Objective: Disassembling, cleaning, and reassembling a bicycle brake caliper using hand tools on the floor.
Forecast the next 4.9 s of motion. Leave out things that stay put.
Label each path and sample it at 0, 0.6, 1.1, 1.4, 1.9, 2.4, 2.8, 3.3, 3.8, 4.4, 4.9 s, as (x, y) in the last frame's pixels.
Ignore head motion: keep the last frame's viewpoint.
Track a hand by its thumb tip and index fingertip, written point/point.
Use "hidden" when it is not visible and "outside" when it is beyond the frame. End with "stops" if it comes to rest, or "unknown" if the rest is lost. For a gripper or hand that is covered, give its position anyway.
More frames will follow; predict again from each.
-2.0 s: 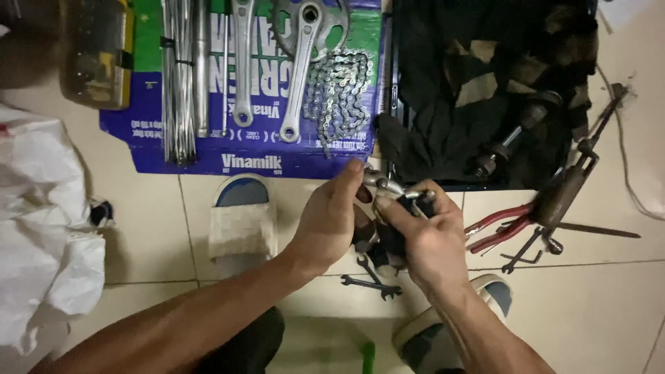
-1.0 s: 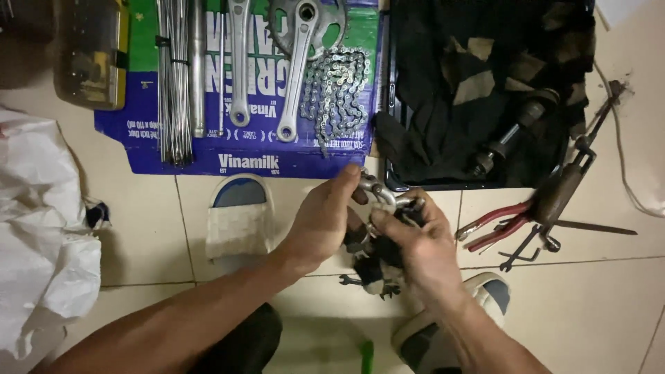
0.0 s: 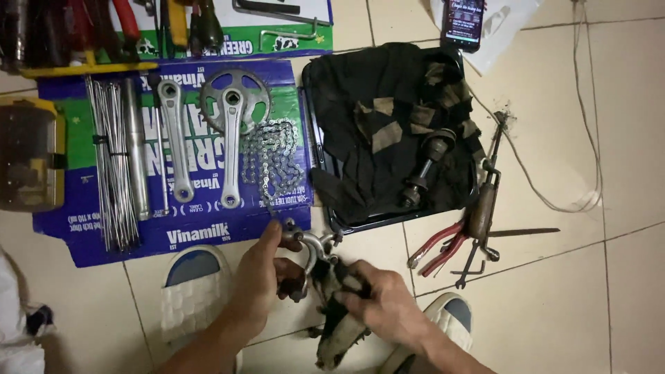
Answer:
small camouflage rag: (339, 310) (350, 265) (344, 289) (325, 273) (322, 280) (321, 280) (324, 283) (324, 288) (323, 282) (319, 283) (358, 258)
left hand: (268, 227)/(298, 250) (264, 225)/(296, 249) (268, 232)/(293, 248) (266, 228)/(293, 252) (303, 250)/(309, 267) (301, 245)/(309, 271) (304, 250)/(313, 269) (306, 249)/(314, 264) (303, 248)/(314, 269) (300, 246)/(313, 273) (278, 233)/(305, 248)
right hand: (346, 301)/(340, 285) (340, 300)/(366, 253) (367, 288)/(370, 279) (346, 289)/(341, 249) (321, 276)/(327, 263) (332, 283)/(330, 268) (342, 292)/(333, 267) (335, 293)/(333, 269) (329, 290)/(331, 274) (322, 284)/(327, 272) (370, 263)/(362, 235)

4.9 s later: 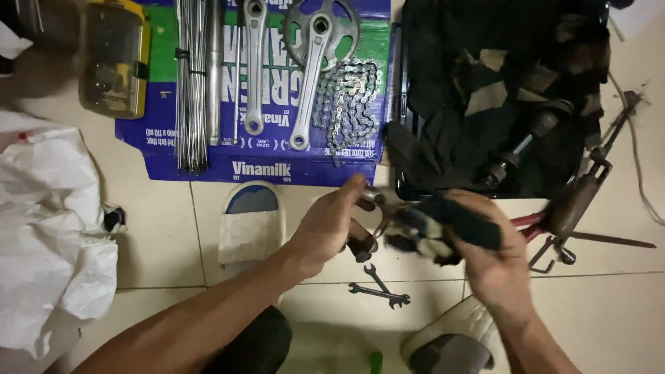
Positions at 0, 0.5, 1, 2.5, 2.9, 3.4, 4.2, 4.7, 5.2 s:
silver bicycle brake caliper: (377, 208) (380, 203) (382, 206) (384, 192) (373, 186) (386, 186) (392, 189) (386, 185) (382, 186)
small camouflage rag: (436, 226) (380, 235) (382, 234) (389, 228) (406, 248) (395, 228) (408, 244) (413, 231) (404, 219)
left hand: (356, 180)/(373, 203) (377, 184)/(374, 214) (383, 183)/(380, 201) (349, 171)/(368, 183) (320, 150)/(358, 185) (340, 168)/(364, 187) (346, 153)/(378, 198) (337, 148)/(369, 194) (340, 164)/(362, 202)
right hand: (449, 235)/(448, 202) (388, 241)/(394, 216) (391, 242)/(400, 224) (384, 222)/(388, 207) (394, 254)/(398, 216) (383, 213)/(392, 197) (404, 234)/(402, 198) (407, 225)/(435, 169) (393, 213)/(416, 183)

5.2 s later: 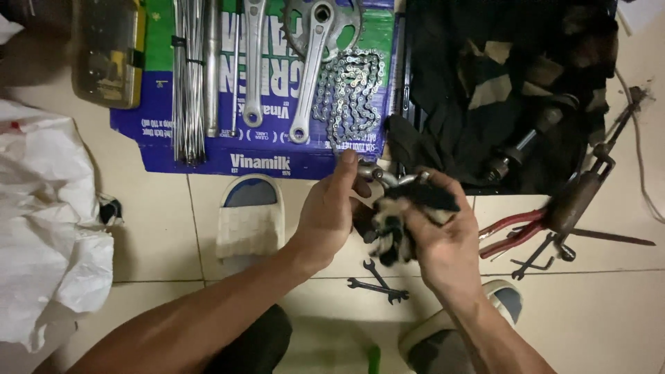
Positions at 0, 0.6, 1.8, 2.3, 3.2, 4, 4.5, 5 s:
silver bicycle brake caliper: (384, 180) (381, 176) (375, 177) (380, 182) (376, 209) (378, 215) (375, 216) (372, 192)
small camouflage rag: (406, 214) (375, 238) (366, 234) (366, 231) (440, 211) (435, 214) (434, 216) (447, 218)
left hand: (342, 156)/(363, 196) (327, 142)/(361, 178) (334, 150)/(367, 172) (366, 191)/(372, 173) (385, 244)/(388, 212) (374, 226)/(383, 212) (374, 243)/(376, 220) (359, 163)/(374, 180)
right hand: (395, 208)/(419, 177) (376, 267)/(395, 214) (378, 257)/(378, 223) (387, 244)/(380, 228) (404, 214)/(413, 199) (415, 210)/(418, 194) (387, 199)/(397, 193) (463, 197)/(463, 201)

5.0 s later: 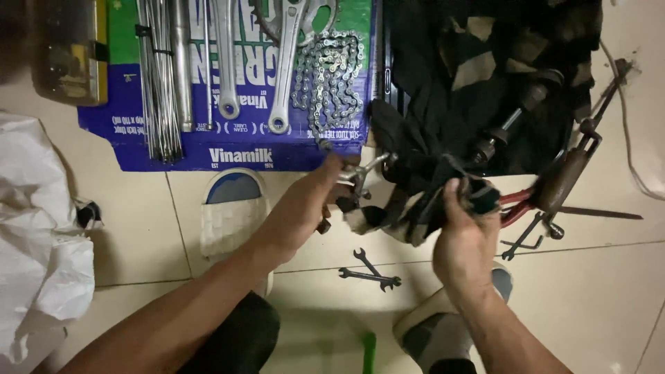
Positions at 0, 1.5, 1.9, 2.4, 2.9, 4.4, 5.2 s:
silver bicycle brake caliper: (355, 181) (353, 180) (352, 182) (356, 186) (357, 186) (362, 197) (365, 198)
small camouflage rag: (424, 202) (361, 243) stops
small open-ended wrench: (369, 277) (349, 279) (365, 275) (381, 229) (379, 233) (398, 218) (399, 210)
left hand: (339, 151)/(359, 169) (358, 206)/(363, 156) (363, 219)/(364, 159) (365, 220)/(363, 154) (370, 229)/(365, 151) (342, 179)/(383, 183) (363, 201)/(379, 186)
right hand: (449, 182)/(448, 186) (356, 287)/(353, 276) (357, 290)/(357, 284) (382, 227)/(369, 210) (381, 224)/(363, 210) (383, 223)/(377, 207) (375, 220)/(372, 220)

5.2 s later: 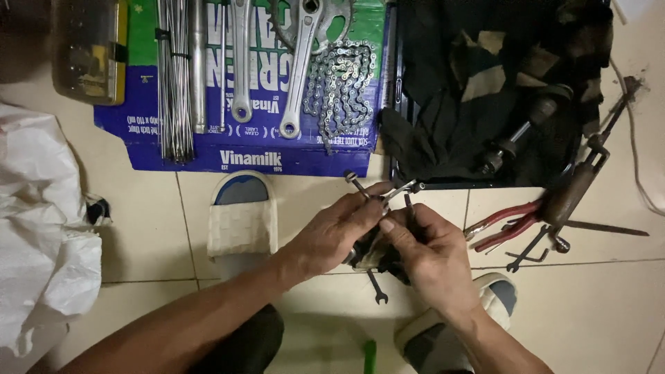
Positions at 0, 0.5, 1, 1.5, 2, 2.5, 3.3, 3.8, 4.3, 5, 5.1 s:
silver bicycle brake caliper: (379, 206) (374, 214) (371, 209) (354, 229) (356, 227) (359, 224) (359, 224) (371, 224) stops
small camouflage rag: (378, 253) (378, 253) (378, 253) (387, 240) (408, 252) (489, 298) (463, 314) (490, 288) (441, 265) stops
small open-ended wrench: (412, 218) (398, 228) (410, 217) (413, 205) (440, 209) stops
left hand: (377, 208)/(391, 193) (370, 204)/(387, 200) (370, 217)/(377, 205) (343, 246)/(361, 219) (383, 285)/(388, 219) (445, 255)/(453, 253) (428, 240)/(414, 263) (369, 246)/(365, 213) (364, 278)/(355, 238) (348, 247)/(378, 231) (354, 254)/(375, 232)
right hand: (388, 228)/(384, 228) (386, 241)/(392, 220) (396, 226)/(397, 217) (392, 234)/(405, 213) (424, 271)/(422, 250) (462, 283)/(467, 237) (428, 290)/(419, 244) (467, 262)/(458, 243) (434, 272)/(444, 234) (436, 270)/(431, 247) (436, 269)/(434, 240)

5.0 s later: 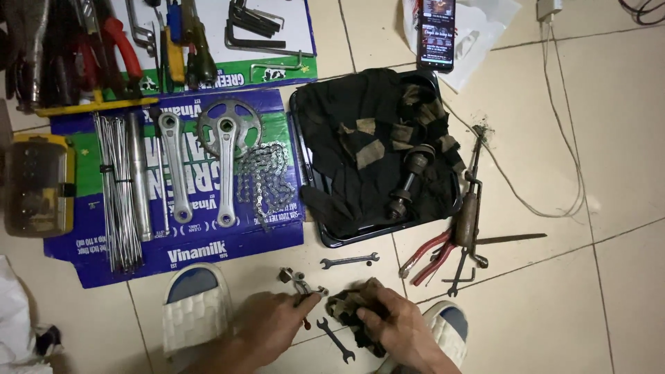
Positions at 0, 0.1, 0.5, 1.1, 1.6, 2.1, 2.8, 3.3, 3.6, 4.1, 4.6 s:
silver bicycle brake caliper: (300, 288) (301, 288) (313, 270) (319, 277) (323, 287) stops
small camouflage rag: (355, 311) (356, 312) (351, 318) (346, 332) stops
left hand: (290, 318)/(315, 295) (298, 323)/(313, 297) (308, 291)/(314, 251) (320, 296)/(331, 255) (323, 300)/(336, 267) (324, 306)/(339, 274) (323, 305)/(333, 268) (322, 305)/(330, 281) stops
right hand: (364, 316)/(359, 297) (364, 315)/(361, 290) (367, 335)/(365, 291) (347, 296)/(333, 294) (340, 305)/(335, 300) (344, 299)/(336, 310) (341, 309)/(336, 300) (342, 309)/(337, 301) (347, 299)/(338, 310) (345, 300)/(338, 313) (341, 310)/(338, 298)

